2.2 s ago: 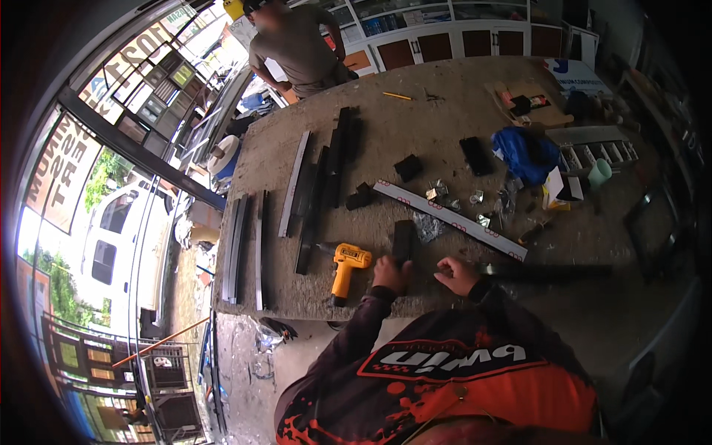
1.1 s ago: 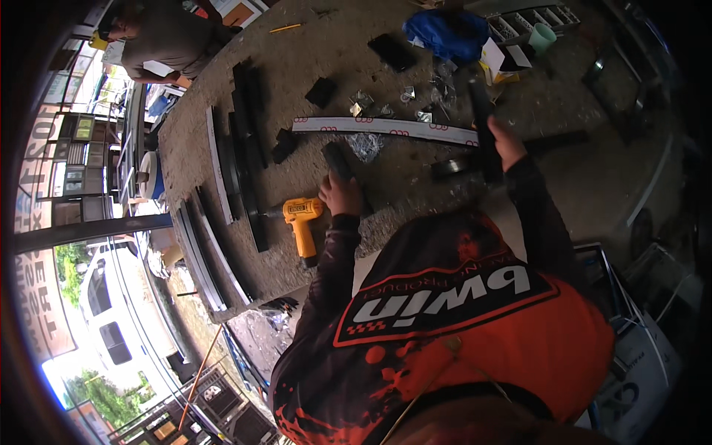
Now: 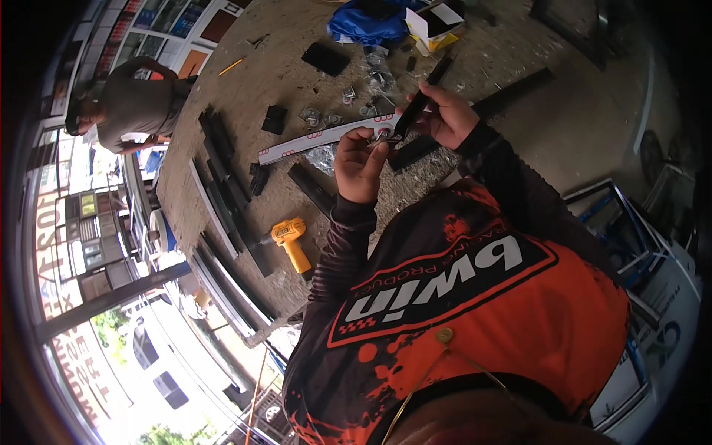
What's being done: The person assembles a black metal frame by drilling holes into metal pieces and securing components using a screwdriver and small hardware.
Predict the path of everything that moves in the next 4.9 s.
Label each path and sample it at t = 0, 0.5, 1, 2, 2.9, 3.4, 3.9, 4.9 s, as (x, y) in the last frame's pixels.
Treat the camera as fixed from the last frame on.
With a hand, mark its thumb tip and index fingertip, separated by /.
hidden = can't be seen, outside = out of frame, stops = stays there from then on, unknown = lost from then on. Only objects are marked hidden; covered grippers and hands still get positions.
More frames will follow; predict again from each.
short black metal profile: (422, 98) (459, 56) (469, 46) (492, 34) (504, 44) (546, 53) (517, 4) (420, 70)
yellow-handled screwdriver: (436, 81) (436, 81) (436, 81) (436, 81) (436, 81) (427, 71) (476, 100) (380, 170)
small metal roller fitting: (380, 136) (409, 101) (437, 92) (472, 81) (500, 86) (531, 87) (498, 31) (409, 104)
left hand: (380, 147)/(368, 134) (413, 110)/(397, 100) (435, 98)/(426, 87) (476, 102)/(457, 83) (468, 87)/(454, 82) (423, 85)/(414, 80) (476, 121)/(468, 109) (381, 197)/(365, 175)
right hand: (426, 83)/(417, 92) (440, 77)/(432, 74) (456, 66)/(445, 60) (483, 59)/(469, 49) (496, 80)/(493, 58) (533, 70)/(530, 61) (501, 11)/(498, 19) (404, 81)/(405, 90)

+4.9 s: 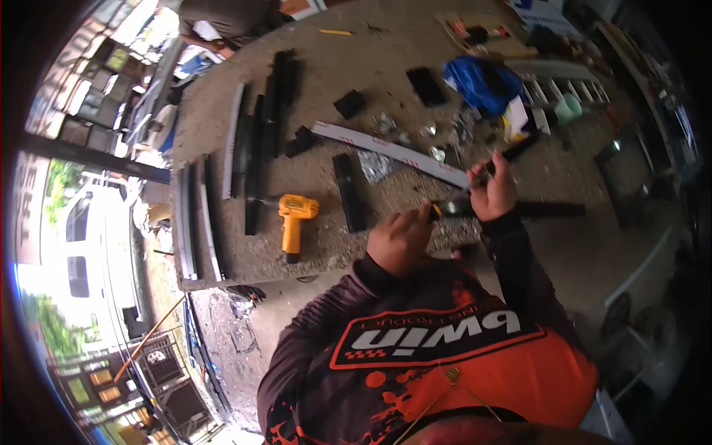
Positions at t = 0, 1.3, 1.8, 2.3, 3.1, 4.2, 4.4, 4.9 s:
short black metal profile: (512, 152) (544, 165) (548, 158) (540, 162) (570, 174) (576, 204) (572, 189) (595, 173)
yellow-handled screwdriver: (438, 208) (448, 246) (445, 250) (433, 254) (443, 246) (440, 203) (376, 189) (393, 201)
small metal roller fitting: (486, 171) (499, 203) (499, 204) (489, 208) (504, 211) (545, 220) (552, 211) (579, 201)
left hand: (427, 230)/(428, 205) (438, 247)/(437, 254) (437, 261)/(435, 254) (426, 262)/(422, 253) (433, 252)/(428, 248) (436, 213)/(440, 221) (379, 197)/(371, 197) (441, 206)/(425, 193)
right hand: (495, 152)/(490, 159) (508, 187)/(514, 168) (508, 189)/(516, 172) (494, 191)/(508, 170) (512, 196)/(533, 176) (560, 211)/(557, 200) (564, 198)/(557, 190) (589, 185)/(581, 185)

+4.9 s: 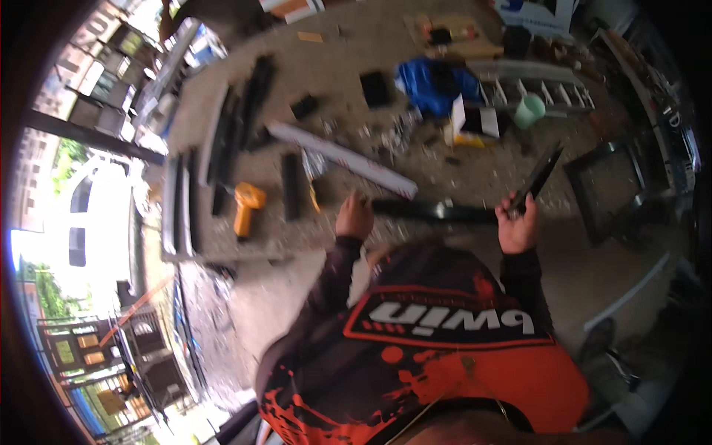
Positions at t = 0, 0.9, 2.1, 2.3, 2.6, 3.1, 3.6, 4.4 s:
short black metal profile: (538, 180) (561, 149) (604, 139) (608, 145) (606, 145) (590, 155) (580, 175) (559, 183)
long black metal profile: (445, 210) (428, 182) (513, 181) (516, 184) (514, 186) (511, 186) (515, 201) (518, 213)
small metal roller fitting: (515, 210) (534, 177) (568, 157) (571, 164) (567, 165) hidden hidden hidden
left hand: (370, 206)/(356, 193) (449, 197)/(417, 164) (524, 211)/(502, 163) (526, 212)/(506, 165) (523, 215)/(505, 170) (514, 215)/(500, 172) (513, 224)/(508, 188) (507, 235)/(511, 196)
right hand: (528, 194)/(520, 193) (551, 160)/(539, 153) (602, 142)/(574, 126) (602, 148)/(582, 138) (600, 149)/(575, 137) (591, 153)/(558, 136) (555, 183)/(544, 182) (541, 194)/(532, 194)

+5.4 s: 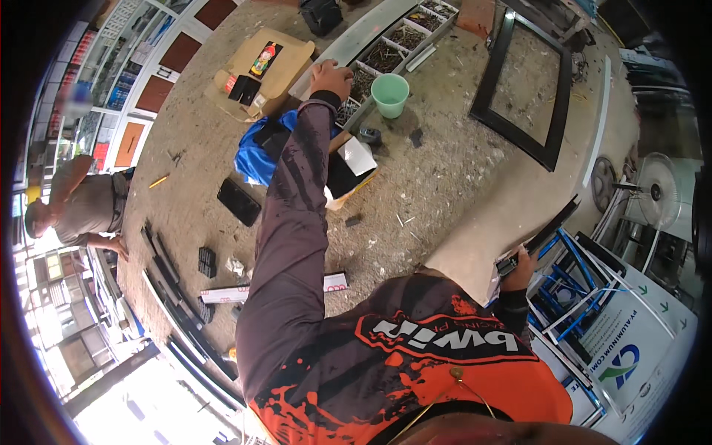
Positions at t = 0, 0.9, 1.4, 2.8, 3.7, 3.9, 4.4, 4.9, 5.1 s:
short black metal profile: (550, 230) (563, 216) (579, 186) (345, 361) (520, 317) (564, 294) (546, 307) stops
long black metal profile: (500, 277) (509, 267) (503, 257) (335, 383) (444, 350) (485, 330) (470, 353) (483, 346) (482, 349)
yellow cordless drill: (233, 354) (233, 354) (233, 354) (233, 354) (241, 354) (249, 375) (382, 439) (421, 415) (423, 413)
left hand: (348, 80)/(349, 75) (336, 48)/(344, 54) (463, 280)/(471, 272) (333, 394)/(319, 394) (246, 350)/(236, 346) (257, 363)/(249, 355) (383, 421)/(384, 396) (428, 392)/(423, 389) (429, 388)/(421, 387)
right hand: (521, 248)/(521, 245) (538, 237)/(538, 234) (562, 205)/(545, 198) (339, 375)/(334, 359) (497, 335)/(483, 315) (545, 311)/(532, 295) (532, 319)/(515, 311) (526, 323)/(513, 317) (524, 327)/(514, 316)

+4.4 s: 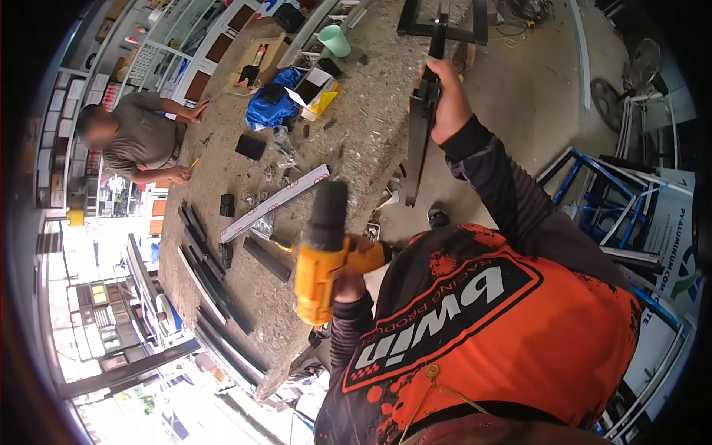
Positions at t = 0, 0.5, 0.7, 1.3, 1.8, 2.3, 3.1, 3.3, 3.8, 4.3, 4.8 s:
short black metal profile: (437, 47) (443, 52) (443, 50) (431, 45) (442, 43) (447, 26) (448, 28) (457, 26) (491, 3) (347, 124) (326, 200)
long black metal profile: (418, 145) (424, 128) (425, 130) (418, 128) (424, 119) (434, 127) (416, 141) (418, 146) (466, 94) (437, 85) (386, 105)
yellow cordless drill: (326, 265) (388, 246) (395, 251) (389, 257) (393, 253) (412, 248) (414, 239) (419, 236) (366, 257) (264, 304) (269, 300)
left hand: (343, 265)/(346, 234) (411, 244)/(401, 234) (415, 245)/(400, 235) (415, 245)/(402, 237) (404, 255)/(388, 249) (427, 248)/(430, 224) (440, 229)/(419, 201) (441, 227)/(421, 200) (387, 243)/(371, 224) (281, 300)/(269, 307) (282, 304)/(271, 312)
right hand: (431, 60)/(422, 72) (433, 70)/(428, 80) (432, 72)/(424, 76) (424, 68)/(415, 84) (424, 71)/(414, 77) (461, 75)/(430, 61) (457, 53)/(429, 60) (460, 55)/(435, 63) (474, 34)/(467, 35) (373, 160)/(377, 128) (359, 202)/(346, 185)

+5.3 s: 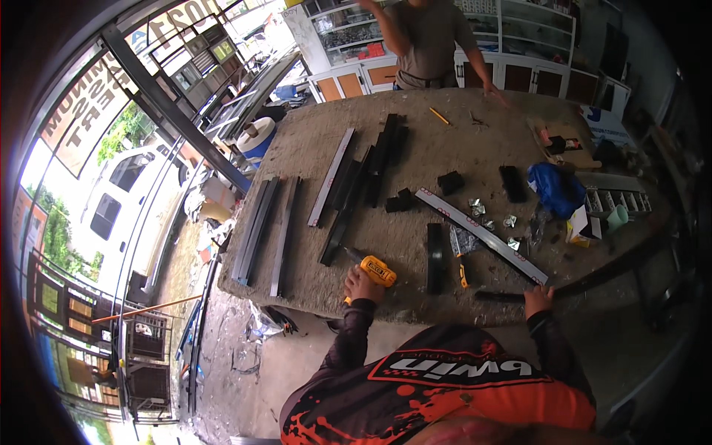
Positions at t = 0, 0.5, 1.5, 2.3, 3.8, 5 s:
short black metal profile: (506, 297) (508, 304) (513, 302) (505, 304) (528, 291) (528, 289)
long black metal profile: (612, 268) (605, 264) (547, 236) (528, 244) (591, 224) (604, 224)
left hand: (379, 281)/(361, 267) (502, 304)/(504, 292) (497, 300)/(498, 293) (490, 302)/(490, 295) (514, 296)/(515, 285) (518, 296)/(518, 282)
right hand: (529, 296)/(527, 296) (515, 313)/(513, 304) unknown

